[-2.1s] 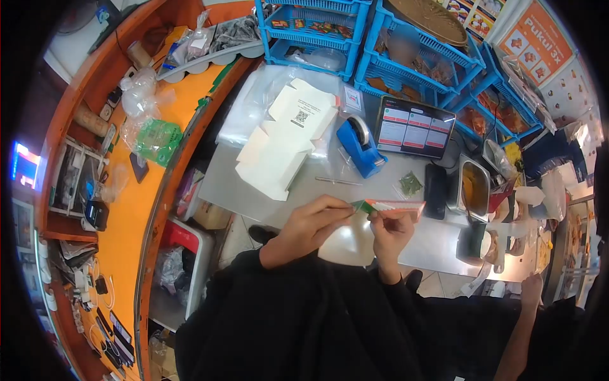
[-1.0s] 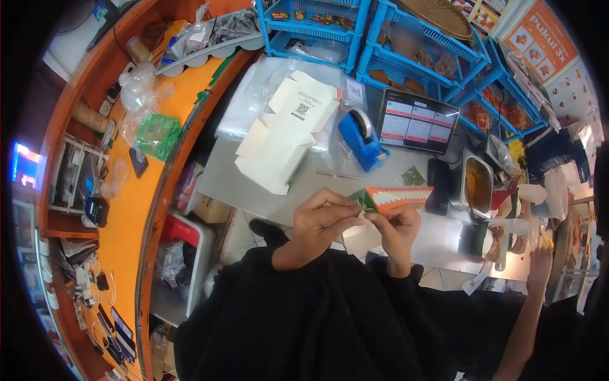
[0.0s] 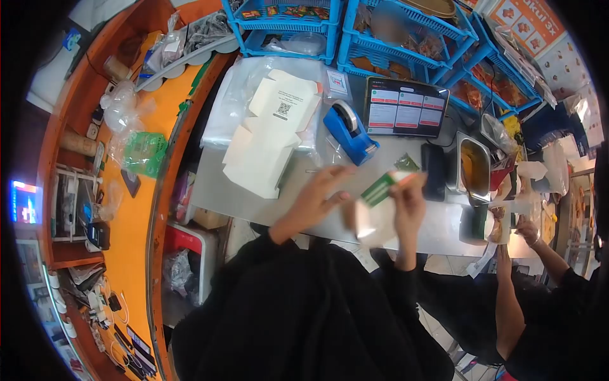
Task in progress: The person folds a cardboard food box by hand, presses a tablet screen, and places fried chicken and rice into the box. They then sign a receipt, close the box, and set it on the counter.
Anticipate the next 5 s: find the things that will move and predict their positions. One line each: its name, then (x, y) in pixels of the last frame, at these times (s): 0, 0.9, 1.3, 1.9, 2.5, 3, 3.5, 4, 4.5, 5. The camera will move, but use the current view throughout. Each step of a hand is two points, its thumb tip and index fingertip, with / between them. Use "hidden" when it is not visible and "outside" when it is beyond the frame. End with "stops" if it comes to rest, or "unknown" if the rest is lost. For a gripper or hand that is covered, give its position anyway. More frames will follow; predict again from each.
printed cardboard food box: (379, 202) (429, 143) stops
printed cardboard food box: (271, 133) (250, 111) (260, 135) (258, 157) (255, 160) (257, 156) (258, 152) (257, 148) (261, 147) (249, 148)
left hand: (349, 200)/(349, 170) (241, 148)/(243, 149) (267, 162)/(264, 159) (271, 192)/(270, 183) (262, 224)/(266, 203) (263, 223)/(265, 199) (262, 217)/(263, 211) (260, 214)/(258, 208) (260, 212)/(261, 207) (252, 189)/(259, 183)
right hand: (393, 190)/(394, 181) (244, 196)/(255, 175) (269, 180)/(286, 170) (288, 190)/(291, 190) (284, 194)/(287, 193) (284, 195)/(288, 195) (282, 191)/(284, 190) (280, 188)/(283, 188) (282, 188)/(283, 187) (256, 201)/(265, 190)

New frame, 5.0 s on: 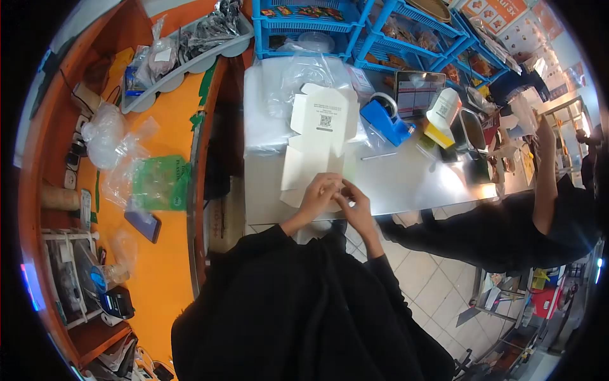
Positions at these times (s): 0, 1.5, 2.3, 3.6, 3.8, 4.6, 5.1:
printed cardboard food box: (320, 145) (388, 97) (451, 121) (442, 108) (441, 125) (466, 125) (450, 131)
left hand: (337, 184)/(337, 177) (413, 183)/(414, 179) (439, 177)/(450, 165) (459, 175)/(457, 167) (458, 178)/(455, 170) (466, 187)/(463, 177) (461, 182)/(460, 177)
right hand: (340, 195)/(343, 183) (412, 198)/(431, 177) (471, 161)/(471, 164) (468, 166)/(469, 167) (468, 171)/(472, 171) (480, 183)/(474, 183) (473, 184)/(473, 180)

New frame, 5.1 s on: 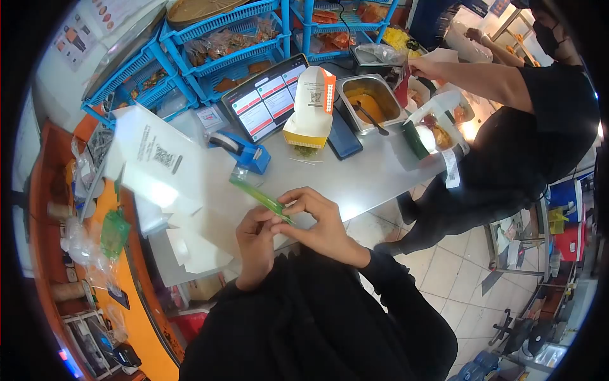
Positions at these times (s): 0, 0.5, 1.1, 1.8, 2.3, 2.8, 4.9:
printed cardboard food box: (195, 181) (220, 139) (202, 181) (209, 197) (285, 174) (246, 166) (246, 290)
left hand: (275, 221)/(270, 215) (255, 213)/(264, 197) (202, 205)/(200, 197) (247, 213)/(241, 206) (239, 226)/(265, 176) (259, 187)/(259, 175) (227, 272)/(218, 266)
right hand: (281, 224)/(286, 216) (265, 161)/(267, 135) (267, 188)/(263, 184) (262, 208)/(254, 198) (336, 158)/(343, 152) (325, 195)/(350, 199) (219, 268)/(227, 263)

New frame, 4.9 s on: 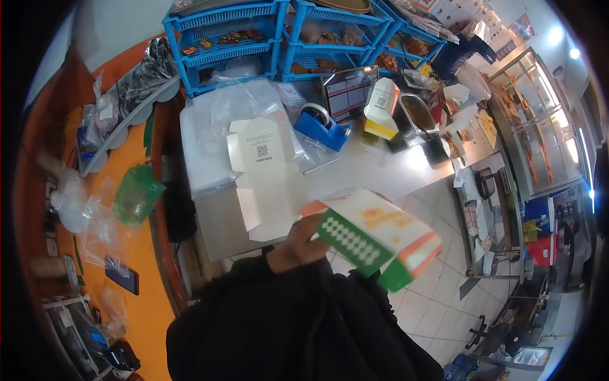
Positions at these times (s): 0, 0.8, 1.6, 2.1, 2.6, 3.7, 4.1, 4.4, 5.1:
printed cardboard food box: (373, 233) (375, 212) (369, 211) (383, 212) (365, 202) (357, 210) (360, 216) stops
left hand: (331, 228)/(329, 220) (332, 208)/(334, 200) (329, 206)/(328, 211) (341, 215)/(343, 205) (343, 213)/(348, 186) (355, 192)/(352, 187) (368, 209)/(370, 210) (366, 214)/(368, 214) (375, 235)/(380, 220)
right hand: (358, 211)/(366, 205) (361, 203)/(362, 199) (342, 209)/(342, 204) (347, 209)/(344, 202) (345, 205)/(343, 199) (377, 204)/(374, 203) (382, 211)/(384, 207) (380, 215)/(389, 216) (397, 211)/(404, 210)

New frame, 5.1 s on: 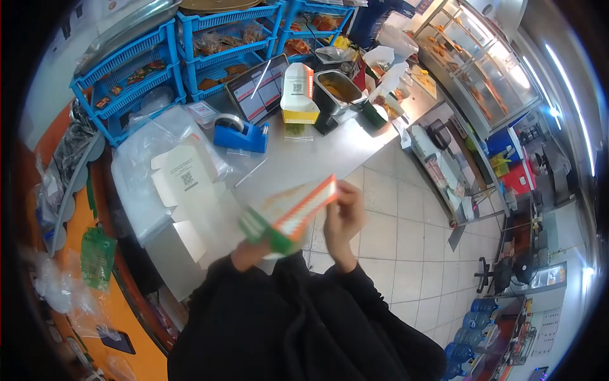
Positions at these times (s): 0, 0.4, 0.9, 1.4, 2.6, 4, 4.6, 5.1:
printed cardboard food box: (288, 217) (291, 232) (276, 234) (277, 232) (286, 222) (275, 231) (296, 237) (308, 225)
left hand: (309, 230)/(309, 213) (282, 220)/(280, 198) (269, 216)/(267, 208) (275, 230)/(275, 225) (294, 232)/(292, 226) (294, 250)/(291, 241) (316, 261)/(311, 253) (323, 241)/(312, 222)
right hand: (325, 197)/(332, 194) (325, 193)/(329, 195) (299, 208)/(296, 202) (307, 214)/(308, 210) (311, 217)/(317, 220) (312, 228)/(309, 201) (327, 255)/(332, 218) (330, 222)/(329, 205)

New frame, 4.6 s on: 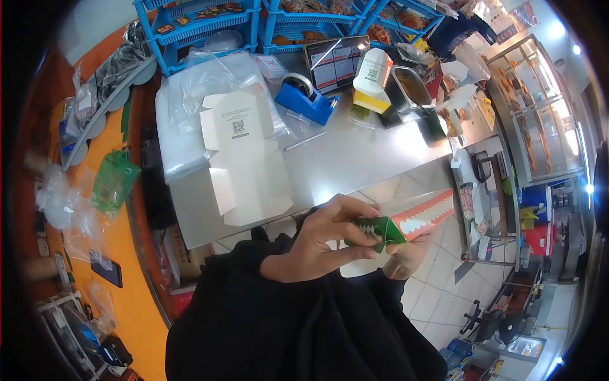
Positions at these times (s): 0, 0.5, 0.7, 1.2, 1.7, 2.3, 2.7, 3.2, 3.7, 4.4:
printed cardboard food box: (372, 82) (372, 82) (372, 82) (372, 82) (372, 82) (364, 89) (354, 95) (381, 145) (506, 129) hidden
printed cardboard food box: (392, 229) (391, 215) (378, 206) (345, 216) (349, 205) (371, 64) (381, 90) (397, 127) (520, 131) (471, 96)
flat cardboard box blank: (244, 154) (244, 154) (244, 154) (244, 154) (244, 154) (242, 152) (243, 152) (245, 154) (244, 152) (250, 142)
left hand: (372, 255)/(373, 246) (382, 236)/(380, 213) (376, 218)/(375, 182) (351, 190)/(350, 173) (361, 156)/(357, 160) (267, 219)/(271, 184) (266, 224)/(271, 188) (264, 219)/(270, 195) (278, 209)/(277, 194) (285, 183)/(279, 181)
right hand: (384, 253)/(400, 215) (391, 219)/(395, 201) (381, 197)/(384, 198) (380, 196)/(385, 181) (387, 148)/(389, 167) (371, 86)/(378, 73) (350, 111)/(361, 107) (389, 173)/(392, 165) (497, 140)/(503, 136) (458, 117)/(461, 110)

